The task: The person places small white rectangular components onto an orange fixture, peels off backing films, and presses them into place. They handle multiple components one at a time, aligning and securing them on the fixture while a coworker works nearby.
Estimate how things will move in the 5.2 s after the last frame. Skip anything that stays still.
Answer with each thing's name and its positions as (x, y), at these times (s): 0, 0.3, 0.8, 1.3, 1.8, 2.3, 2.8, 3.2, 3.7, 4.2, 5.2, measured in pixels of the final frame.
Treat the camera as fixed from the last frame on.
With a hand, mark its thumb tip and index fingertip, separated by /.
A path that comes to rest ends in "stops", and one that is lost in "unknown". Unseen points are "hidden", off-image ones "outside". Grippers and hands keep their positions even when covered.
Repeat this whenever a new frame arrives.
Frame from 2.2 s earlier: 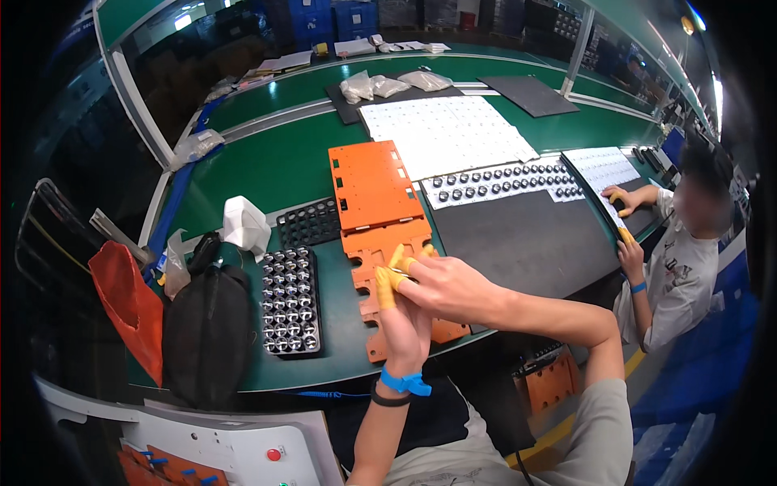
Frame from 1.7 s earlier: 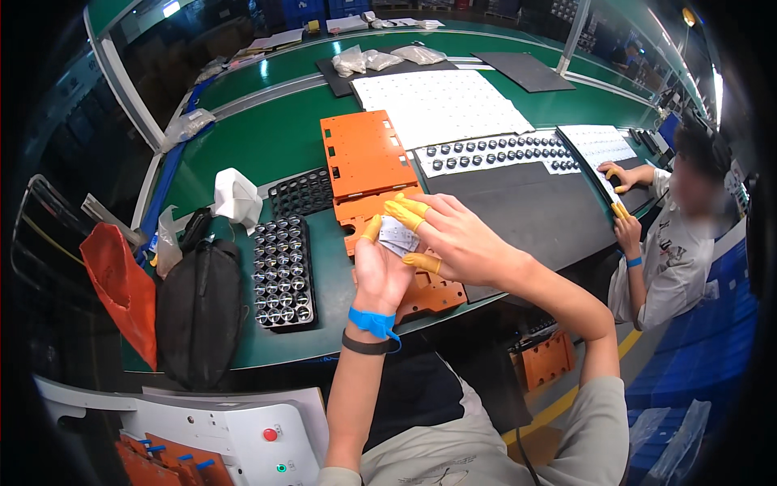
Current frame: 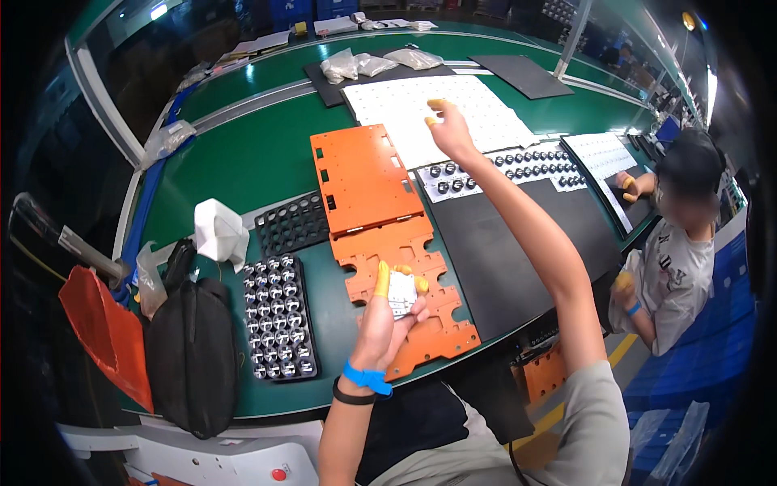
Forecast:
stack of small white boards: (401, 293) (401, 300) (401, 298) (402, 295) (406, 302) (403, 302) (409, 291) (382, 278) (408, 270) (395, 274) (381, 356)
small white square board: hidden hidden hidden hidden hidden hidden (418, 125) hidden hidden hidden (417, 360)
left hand: (375, 265)/(406, 274) (380, 274)/(411, 284) (380, 272)/(410, 279) (384, 270)/(410, 277) (390, 275)/(418, 284) (386, 275)/(416, 285) (392, 262)/(423, 271) (358, 251)/(386, 237) (387, 259)/(406, 250) (383, 249)/(391, 240) (387, 342)/(404, 324)
right hand: (422, 125)/(422, 111) (399, 127)/(411, 110) (390, 151)/(399, 144) (413, 150)/(415, 145) (399, 141)/(401, 140) (393, 145)/(397, 140) (426, 128)/(425, 126) (409, 279)/(390, 260) (327, 328)/(334, 313) (303, 328)/(309, 321) (438, 360)/(441, 343)

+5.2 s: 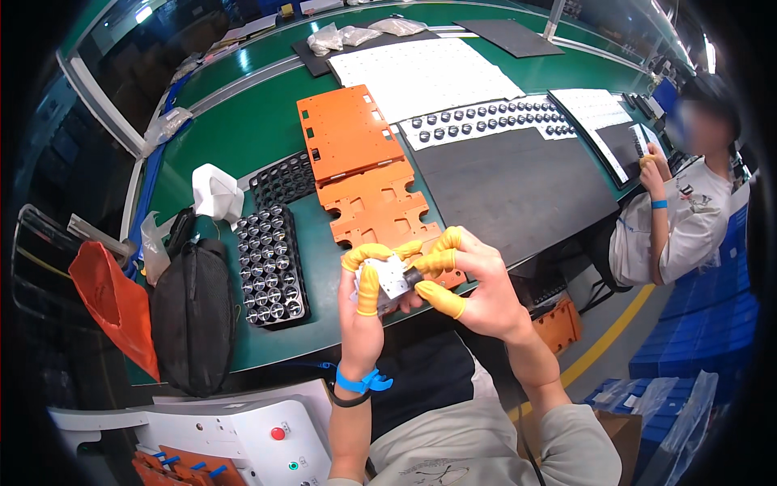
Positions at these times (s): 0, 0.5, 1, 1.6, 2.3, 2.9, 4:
stack of small white boards: (362, 284) (370, 294) (375, 289) (388, 261) (371, 259) (352, 329) (325, 350)
small white square board: (390, 276) (396, 278) (408, 271) (419, 232) (407, 187) (401, 190) (401, 190)
small white square board: hidden hidden hidden hidden hidden (332, 311) (322, 331)
round black lens: (413, 277) (404, 279) (416, 274) (429, 227) hidden hidden hidden
left hand: (366, 266)/(386, 253) (395, 286)/(390, 264) (398, 277)/(391, 259) (407, 242)/(403, 221) (359, 238)/(377, 228) (325, 309)/(350, 275) (358, 353)/(321, 289)
right hand: (421, 290)/(422, 270) (414, 295)/(417, 272) (423, 287)/(431, 257) (436, 234)/(440, 215) (420, 182)/(432, 194) (297, 253)/(311, 240) (375, 329)/(353, 306)

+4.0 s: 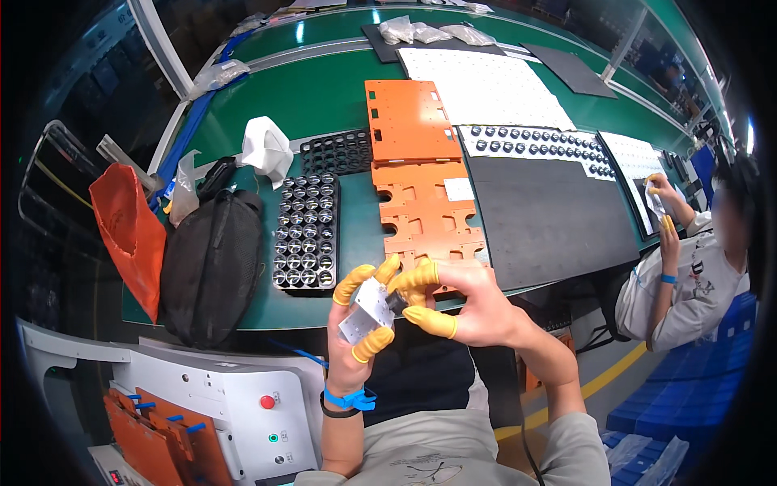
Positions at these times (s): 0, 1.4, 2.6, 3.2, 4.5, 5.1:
stack of small white boards: (357, 324) (382, 311) (399, 301) (359, 317) (376, 335) (381, 327)
small white square board: (375, 301) (395, 283) (464, 223) stops
round black lens: (397, 300) (405, 285) hidden hidden hidden hidden
left hand: (391, 334)/(365, 265) (399, 293)/(397, 263) (408, 290)/(414, 268) (354, 329)/(361, 283) (377, 321)/(392, 278) (408, 336)/(388, 273)
right hand: (411, 314)/(396, 287) (415, 300)/(410, 266) (468, 220)/(497, 230) (332, 225)/(345, 211) (414, 316)/(413, 290) (408, 321)/(407, 298)

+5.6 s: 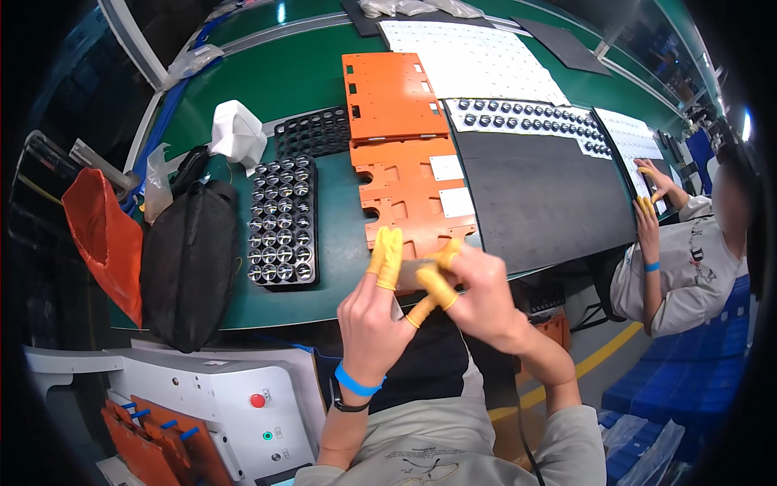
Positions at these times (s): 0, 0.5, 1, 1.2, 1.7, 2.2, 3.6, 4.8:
stack of small white boards: (396, 309) (384, 294) (346, 315) (343, 307) (364, 315) (348, 336) (355, 329) hidden
small white square board: (416, 275) (472, 242) (463, 243) (462, 244) (459, 239) (466, 238) stops
small white square board: hidden hidden hidden hidden hidden hidden (364, 310) (387, 301)
left hand: (433, 293)/(394, 237) (425, 280)/(404, 240) (361, 295)/(373, 277) (353, 283)/(369, 271) (362, 333)/(354, 271) (332, 333)/(346, 299) (391, 328)/(358, 259) (382, 306)/(396, 267)
right hand: (425, 276)/(432, 263) (479, 237)/(490, 260) (475, 243)/(493, 260) (473, 241)/(494, 256) (468, 242)/(492, 255) (346, 228)/(354, 213) (390, 311)/(377, 288) (404, 326)/(395, 286)

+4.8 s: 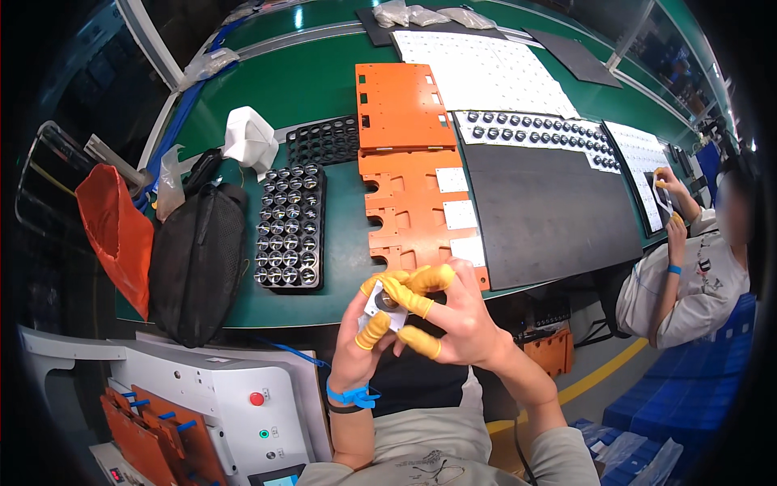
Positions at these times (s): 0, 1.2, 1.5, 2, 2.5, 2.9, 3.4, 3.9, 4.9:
stack of small white boards: hidden hidden (349, 285) (353, 303) (357, 321) (330, 331) (333, 327) (354, 340) hidden
small white square board: (385, 307) (395, 286) (372, 264) (386, 263) stops
small white square board: hidden hidden hidden hidden hidden hidden (332, 314) (359, 322) (407, 306)
round black lens: hidden hidden hidden hidden hidden hidden (344, 265) (379, 313) (404, 295)
left hand: (381, 312)/(398, 276) (383, 283)/(370, 284) (358, 264)/(347, 270) (372, 273)/(361, 275) (382, 302)/(361, 295) (319, 342)/(342, 293) (314, 324)/(337, 273) (382, 349)/(346, 285) (386, 311)/(403, 273)
right hand: (402, 334)/(395, 294) (407, 309)/(404, 269) (433, 287)/(430, 253) (431, 290)/(427, 265) (357, 255)/(354, 231) (318, 184)/(334, 174) (354, 277)/(358, 253) (392, 321)/(383, 303) (417, 301)/(409, 278)

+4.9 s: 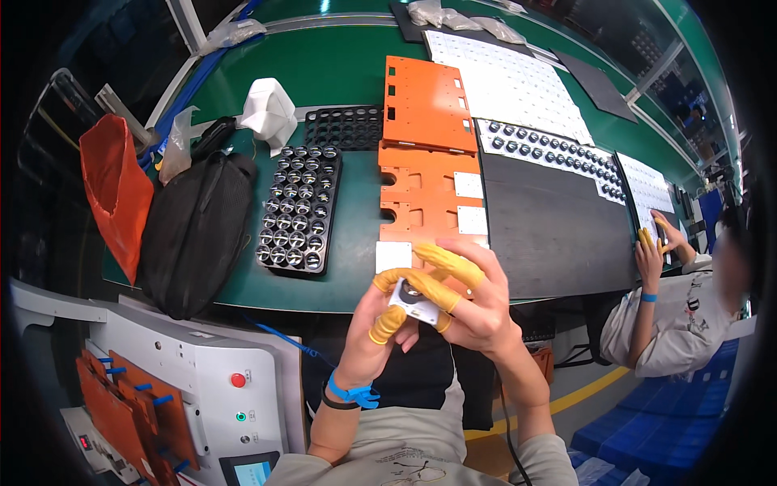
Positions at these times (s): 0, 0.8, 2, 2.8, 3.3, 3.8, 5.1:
small white square board: (415, 303) (391, 220) stops
small white square board: hidden hidden hidden (364, 337) (336, 291) (368, 303) (386, 312)
round black lens: hidden hidden hidden hidden (362, 206) (383, 301) (396, 307)
left hand: (394, 306)/(411, 270) (379, 222)/(362, 227) (384, 218)/(363, 220) (371, 345)/(381, 310) (315, 291)/(338, 242) (356, 327)/(360, 248) (417, 330)/(381, 282)
right hand: (422, 300)/(420, 275) (426, 286)/(435, 254) (391, 307)/(387, 275) (340, 158)/(346, 149) (368, 226)/(369, 195) (397, 315)/(384, 286) (403, 324)/(394, 289)

